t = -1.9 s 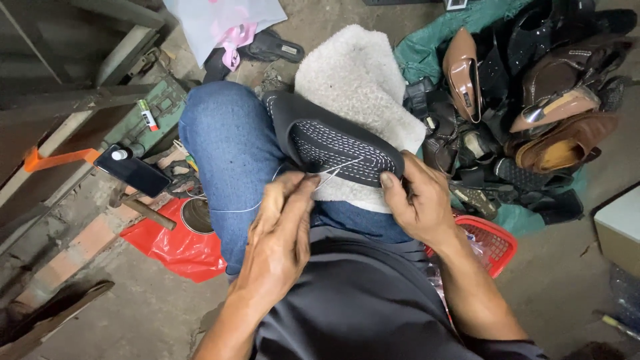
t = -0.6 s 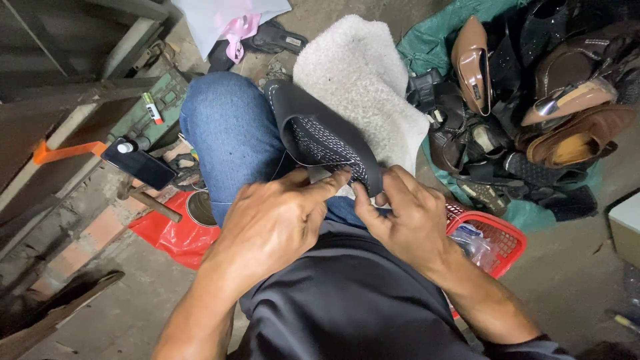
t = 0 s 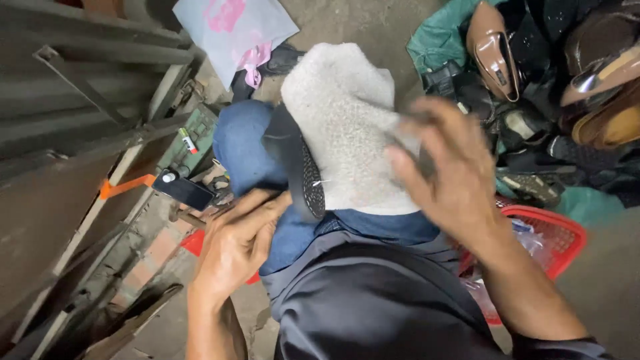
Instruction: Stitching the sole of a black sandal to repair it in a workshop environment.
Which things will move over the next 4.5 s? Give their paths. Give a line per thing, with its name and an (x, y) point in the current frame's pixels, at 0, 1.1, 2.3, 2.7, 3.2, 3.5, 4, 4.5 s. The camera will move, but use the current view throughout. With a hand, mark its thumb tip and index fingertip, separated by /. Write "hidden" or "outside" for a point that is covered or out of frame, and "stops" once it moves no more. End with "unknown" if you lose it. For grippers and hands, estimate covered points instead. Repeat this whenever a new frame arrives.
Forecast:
black slide sandal with white stitching: (298, 163) (294, 169) (316, 159) (316, 154) (320, 156) (329, 155) (327, 151) (334, 148)
stitching awl: hidden (248, 220) (298, 215) (288, 228) (131, 323) (169, 271) (342, 238) (352, 231)
white thread: (317, 183) (315, 193) (289, 204) (304, 202) (256, 234) (268, 215) (235, 234) (260, 218)
left hand: (269, 214)/(293, 197) (269, 228)/(250, 214) (305, 200)/(307, 209) (306, 224)/(307, 225) (108, 307)/(129, 318) (174, 247)/(159, 248) (332, 220)/(335, 193) (337, 206)/(349, 185)
right hand: (390, 152)/(400, 125) (337, 194)/(326, 170) (346, 206)/(372, 211) (354, 202)/(380, 208) (352, 206)/(384, 209) (438, 139)/(459, 166) (466, 157)/(438, 196) (377, 199)/(391, 197)

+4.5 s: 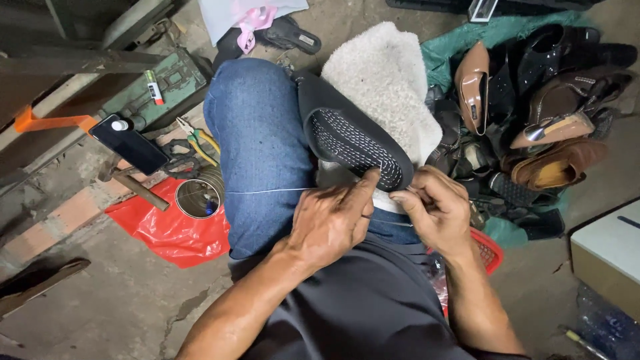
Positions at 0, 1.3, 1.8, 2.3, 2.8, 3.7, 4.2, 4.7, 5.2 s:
black slide sandal with white stitching: (353, 134) (376, 175) (382, 139) (376, 141) (376, 141) (346, 136) (328, 142) (335, 142) (335, 142)
stitching awl: (375, 220) (323, 163) (389, 180) (385, 178) (385, 178) (347, 168) hidden hidden hidden
white thread: (275, 190) (324, 123) (324, 123) (324, 123) (324, 123) (324, 123) (326, 120) (351, 119) (356, 170)
left hand: (363, 193)/(380, 173) (308, 205)/(311, 163) (367, 210)/(395, 183) (374, 202)/(407, 169) (376, 200)/(409, 169) (339, 185)/(362, 158) (300, 185)/(319, 171) (331, 179)/(321, 182) (332, 175)/(323, 191)
right hand: (394, 193)/(405, 194) (442, 152)/(436, 173) (430, 170)/(445, 168) (430, 164)/(439, 162) (429, 167)/(439, 166) (365, 177)/(380, 161) (431, 147)/(440, 130) (425, 210)/(414, 215) (367, 178)/(358, 155)

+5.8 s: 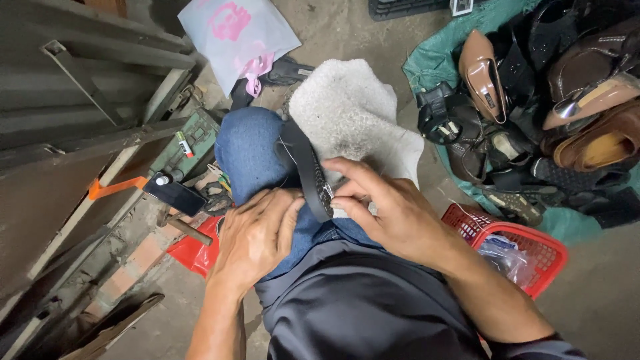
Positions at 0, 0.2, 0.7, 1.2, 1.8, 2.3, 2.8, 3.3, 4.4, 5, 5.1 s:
black slide sandal with white stitching: (305, 168) (307, 163) (312, 164) (311, 166) (307, 173) (302, 175) (293, 175) (326, 162) stops
stitching awl: hidden hidden hidden hidden hidden (258, 229) (290, 222) (306, 187) (114, 296) (331, 199) (328, 198)
white thread: (328, 190) (334, 186) (354, 168) (334, 184) (329, 196) (280, 207) (271, 190) (264, 194) (278, 228) (300, 199) (298, 201)
left hand: (299, 201)/(296, 215) (311, 192)/(305, 206) (313, 198)/(304, 204) (308, 199)/(309, 197) (305, 208)/(283, 217) (282, 230)/(256, 239) (308, 210)/(308, 199) (317, 189)/(314, 197) (126, 286)/(112, 293) (328, 219)/(339, 206) (331, 223)/(345, 202)
right hand: (339, 201)/(326, 159) (348, 194)/(331, 149) (369, 170)/(369, 113) (353, 185)/(333, 164) (344, 198)/(332, 176) (352, 216)/(335, 225) (309, 222)/(318, 169) (359, 191)/(391, 203) (376, 186)/(402, 192) (430, 130)/(439, 147) (447, 119)/(455, 139)

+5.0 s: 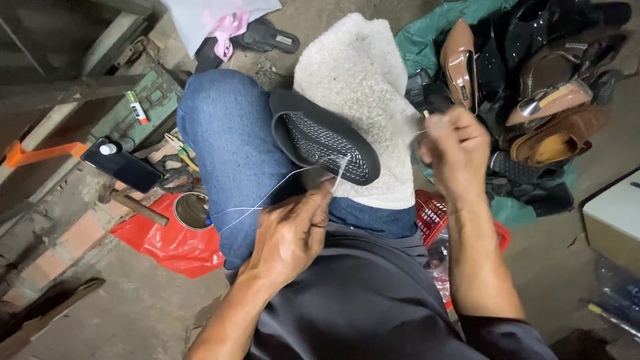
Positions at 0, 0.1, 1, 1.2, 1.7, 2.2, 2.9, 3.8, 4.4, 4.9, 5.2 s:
black slide sandal with white stitching: (325, 138) (325, 138) (326, 135) (328, 134) (349, 133) (349, 127) (353, 127) (348, 128) (347, 122) (304, 140) (307, 135)
stitching awl: (325, 182) (322, 180) (325, 177) (324, 176) (314, 167) (331, 154) (337, 149) (333, 150) (350, 148) hidden hidden
white thread: (285, 180) (281, 181) (274, 186) (272, 187) (340, 141) (340, 141) (340, 141) (340, 141) (340, 141) (304, 139) (311, 140)
left hand: (321, 203)/(334, 190) (324, 208)/(341, 185) (334, 201)/(356, 166) (331, 197)/(354, 162) (299, 189)/(315, 163) (333, 166)/(361, 139) (343, 158)/(370, 128) (334, 169)/(367, 129) (344, 161)/(369, 124) (269, 153)/(284, 146) (270, 146)/(286, 142)
right hand: (430, 115)/(435, 133) (447, 105)/(451, 126) (366, 185)/(384, 155) (370, 179)/(395, 174) (414, 134)/(418, 145) (410, 134)/(412, 152) (411, 140)/(413, 154) (391, 147)/(414, 157) (375, 157)/(402, 159) (400, 97)/(408, 63) (340, 143)/(339, 136)

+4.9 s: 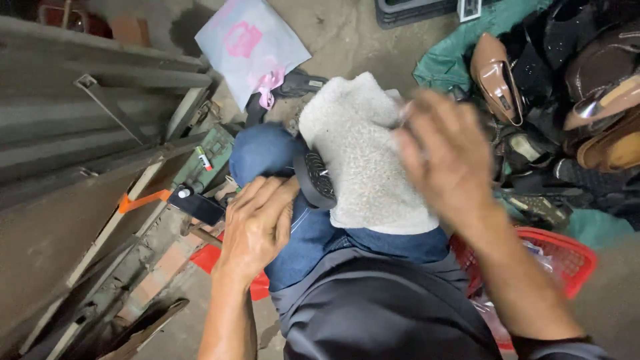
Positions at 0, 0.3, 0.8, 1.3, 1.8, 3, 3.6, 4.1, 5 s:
black slide sandal with white stitching: (315, 180) (317, 175) (314, 173) (314, 176) (313, 181) (316, 184) (326, 176) (344, 170) (362, 165)
stitching awl: hidden hidden hidden hidden hidden (276, 211) (299, 222) (318, 191) hidden
white thread: (325, 175) (329, 176) (433, 127) (337, 178) (332, 174) (313, 186) (324, 183) (329, 168) (299, 208)
left hand: (285, 194)/(298, 187) (287, 188)/(299, 184) (289, 183)/(294, 188) (289, 184)/(295, 194) (304, 185)/(301, 201) (292, 207)/(275, 225) (313, 215)/(315, 204) (308, 176)/(313, 172) (183, 283)/(186, 296)
right hand: (397, 133)/(401, 103) (343, 181)/(342, 175) (450, 131)/(462, 124) (354, 192)/(349, 186) (339, 181)/(323, 168) (391, 166)/(374, 170) (330, 223)/(322, 153) (340, 208)/(329, 137) (436, 103)/(455, 123)

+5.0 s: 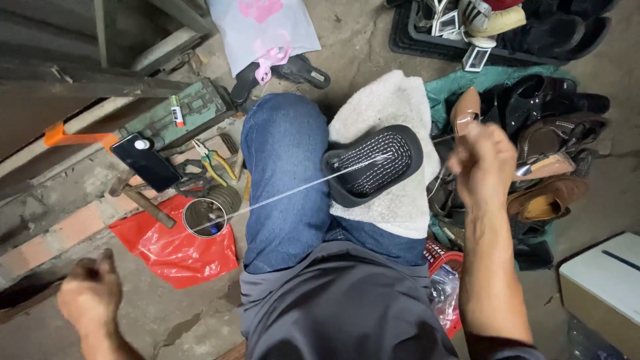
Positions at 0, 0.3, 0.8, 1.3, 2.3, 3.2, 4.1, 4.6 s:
black slide sandal with white stitching: (373, 165) (373, 165) (365, 165) (376, 159) (441, 211) (463, 208) (459, 199) (486, 207)
stitching awl: hidden hidden (352, 206) (372, 194) hidden (449, 171) (447, 169) (443, 168)
white thread: (290, 192) (298, 188) (268, 141) (271, 136) hidden (429, 166) stops
left hand: (107, 252)/(105, 269) (207, 188)/(202, 179) (340, 182)/(367, 163) (357, 168)/(381, 148) (394, 206)/(402, 204) (431, 190)/(453, 177) (427, 184)/(452, 171) (419, 186)/(447, 166)
right hand: (467, 126)/(477, 148) (439, 143)/(454, 141) (393, 165)/(391, 166) (444, 105)/(441, 129) (457, 241)/(497, 182) (512, 223)/(517, 198) (509, 216)/(504, 189) (526, 230)/(559, 176)

